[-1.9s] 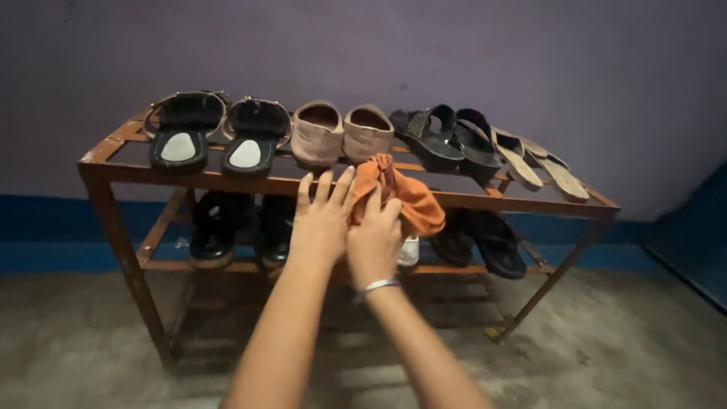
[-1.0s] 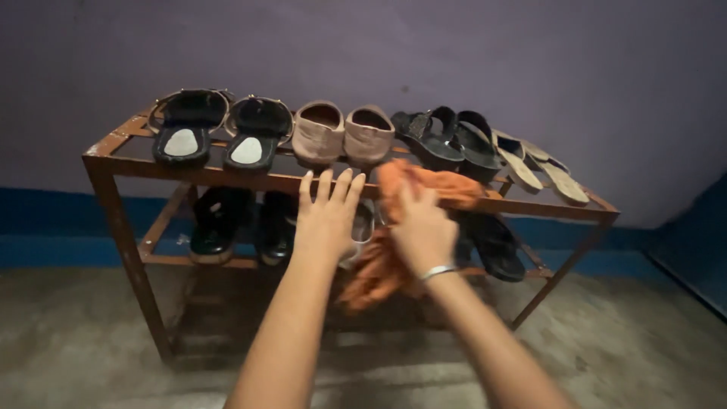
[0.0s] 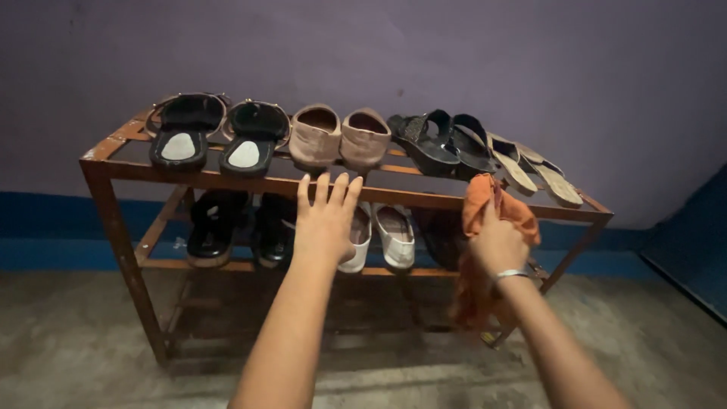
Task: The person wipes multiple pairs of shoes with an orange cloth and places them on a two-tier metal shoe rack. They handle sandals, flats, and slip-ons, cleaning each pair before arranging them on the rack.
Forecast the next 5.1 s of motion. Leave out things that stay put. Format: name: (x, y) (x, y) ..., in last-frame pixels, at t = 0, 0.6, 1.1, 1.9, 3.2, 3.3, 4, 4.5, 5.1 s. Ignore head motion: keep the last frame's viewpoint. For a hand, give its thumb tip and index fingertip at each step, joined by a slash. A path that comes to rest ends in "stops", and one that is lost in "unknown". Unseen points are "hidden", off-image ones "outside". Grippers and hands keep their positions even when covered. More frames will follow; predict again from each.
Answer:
orange cloth: (488, 227) (457, 217) (377, 215) (391, 213) (479, 222) (490, 229) (486, 224) (392, 229) (418, 229)
left hand: (339, 243)/(356, 177) (339, 241)/(355, 177) (357, 224)/(354, 183) (360, 237)/(360, 181) (374, 244)/(357, 168) (381, 247)/(361, 174) (378, 260)/(354, 170) (366, 248)/(347, 173) (370, 250)/(366, 186)
right hand: (478, 231)/(491, 189) (449, 219)/(448, 193) (359, 207)/(374, 166) (378, 209)/(384, 176) (474, 217)/(474, 189) (462, 221)/(469, 188) (478, 222)/(476, 192) (384, 210)/(382, 181) (389, 208)/(396, 184)

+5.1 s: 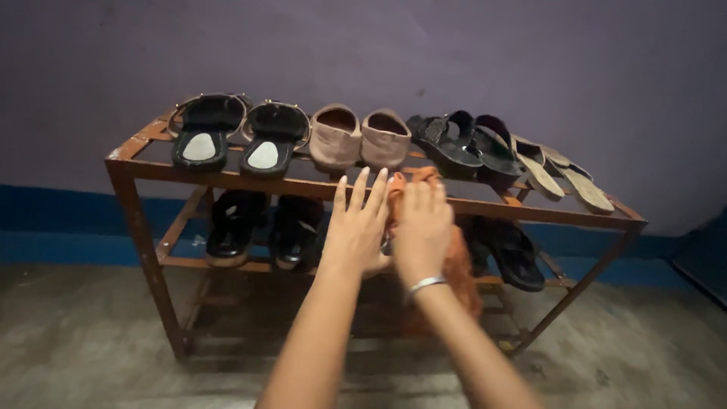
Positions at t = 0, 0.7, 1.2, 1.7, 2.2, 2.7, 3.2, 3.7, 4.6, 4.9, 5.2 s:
orange cloth: (437, 233) (481, 236) (505, 231) (431, 240) (475, 234) (475, 237) (427, 220) (501, 228) (453, 227) (453, 233) (497, 227)
left hand: (388, 253)/(384, 187) (416, 274)/(415, 184) (413, 268)/(406, 182) (403, 249)/(406, 180) (405, 257)/(403, 183) (392, 258)/(403, 180) (397, 244)/(401, 185) (402, 271)/(410, 181) (404, 268)/(407, 183) (401, 268)/(407, 183) (406, 269)/(413, 181)
right hand: (408, 210)/(415, 186) (453, 220)/(473, 192) (498, 230)/(497, 192) (411, 218)/(432, 187) (478, 220)/(490, 194) (469, 233)/(482, 188) (410, 225)/(427, 184) (487, 240)/(501, 191) (443, 224)/(451, 189) (457, 231)/(449, 190) (489, 250)/(508, 197)

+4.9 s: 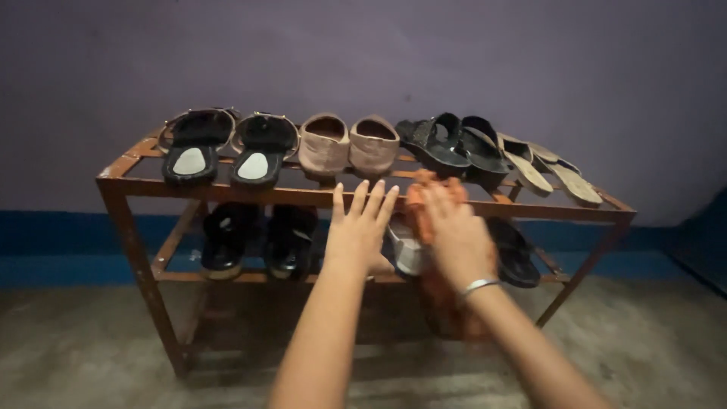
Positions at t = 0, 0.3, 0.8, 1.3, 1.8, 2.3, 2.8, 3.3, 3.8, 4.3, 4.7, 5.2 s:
orange cloth: (441, 233) (485, 223) (464, 241) (411, 221) (480, 223) (414, 250) (442, 304) (456, 308) (444, 318) (397, 319) (479, 317) (401, 321)
white slip-on shoe: (404, 245) (404, 245) (404, 245) (404, 245) (404, 245) (404, 245) (404, 245) (404, 245) (404, 245) (404, 245) (404, 245) (382, 258)
left hand: (391, 271)/(392, 185) (395, 272)/(397, 183) (388, 267)/(393, 182) (387, 260)/(388, 187) (363, 247)/(375, 176) (362, 267)/(366, 207) (369, 336)/(346, 266) (369, 338)/(337, 273) (362, 337)/(338, 274) (358, 348)/(334, 281) (358, 342)/(336, 280) (356, 358)/(335, 281)
right hand: (445, 230)/(435, 189) (479, 247)/(495, 193) (470, 238)/(462, 190) (403, 235)/(413, 189) (476, 234)/(487, 191) (434, 283)/(422, 231) (433, 313)/(436, 291) (449, 309)/(448, 276) (447, 302)/(445, 281) (400, 324)/(399, 292) (474, 308)/(466, 281) (406, 322)/(399, 289)

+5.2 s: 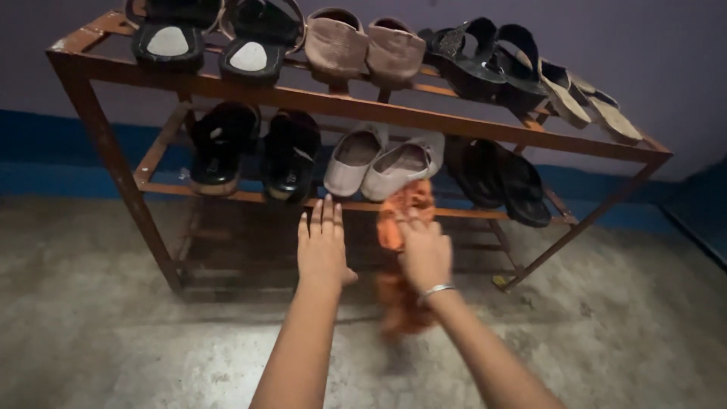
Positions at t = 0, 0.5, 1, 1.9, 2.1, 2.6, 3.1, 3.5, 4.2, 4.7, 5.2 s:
orange cloth: (402, 248) (396, 246) (467, 248) (426, 249) (369, 249) (465, 247) (437, 245) (390, 240) (457, 249) (455, 242) (403, 243)
white slip-on shoe: (402, 167) (413, 201) stops
left hand: (354, 280)/(336, 203) (357, 280)/(336, 203) (353, 280)/(336, 204) (352, 277)/(340, 201) (351, 269)/(338, 200) (348, 277)/(339, 202) (347, 276)/(338, 204) (346, 276)/(336, 204) (389, 262)/(386, 204) (389, 266)/(388, 202) (382, 266)/(384, 208)
right hand: (408, 249)/(403, 216) (391, 245)/(391, 213) (461, 239)/(461, 212) (421, 243)/(425, 222) (378, 250)/(366, 213) (453, 228)/(458, 207) (444, 233)/(446, 217) (388, 237)/(390, 206) (448, 239)/(452, 223) (455, 237)/(456, 234) (409, 241)/(406, 214)

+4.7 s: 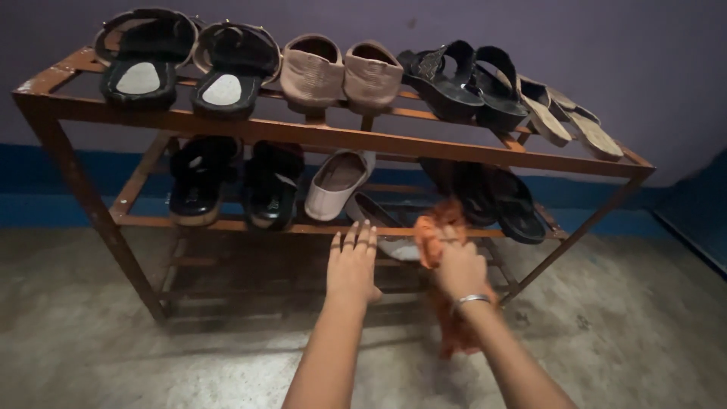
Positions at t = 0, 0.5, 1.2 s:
orange cloth: (445, 264) (390, 268) (390, 267)
right hand: (444, 258)/(445, 255) (397, 265)/(393, 237) (400, 267)/(390, 236)

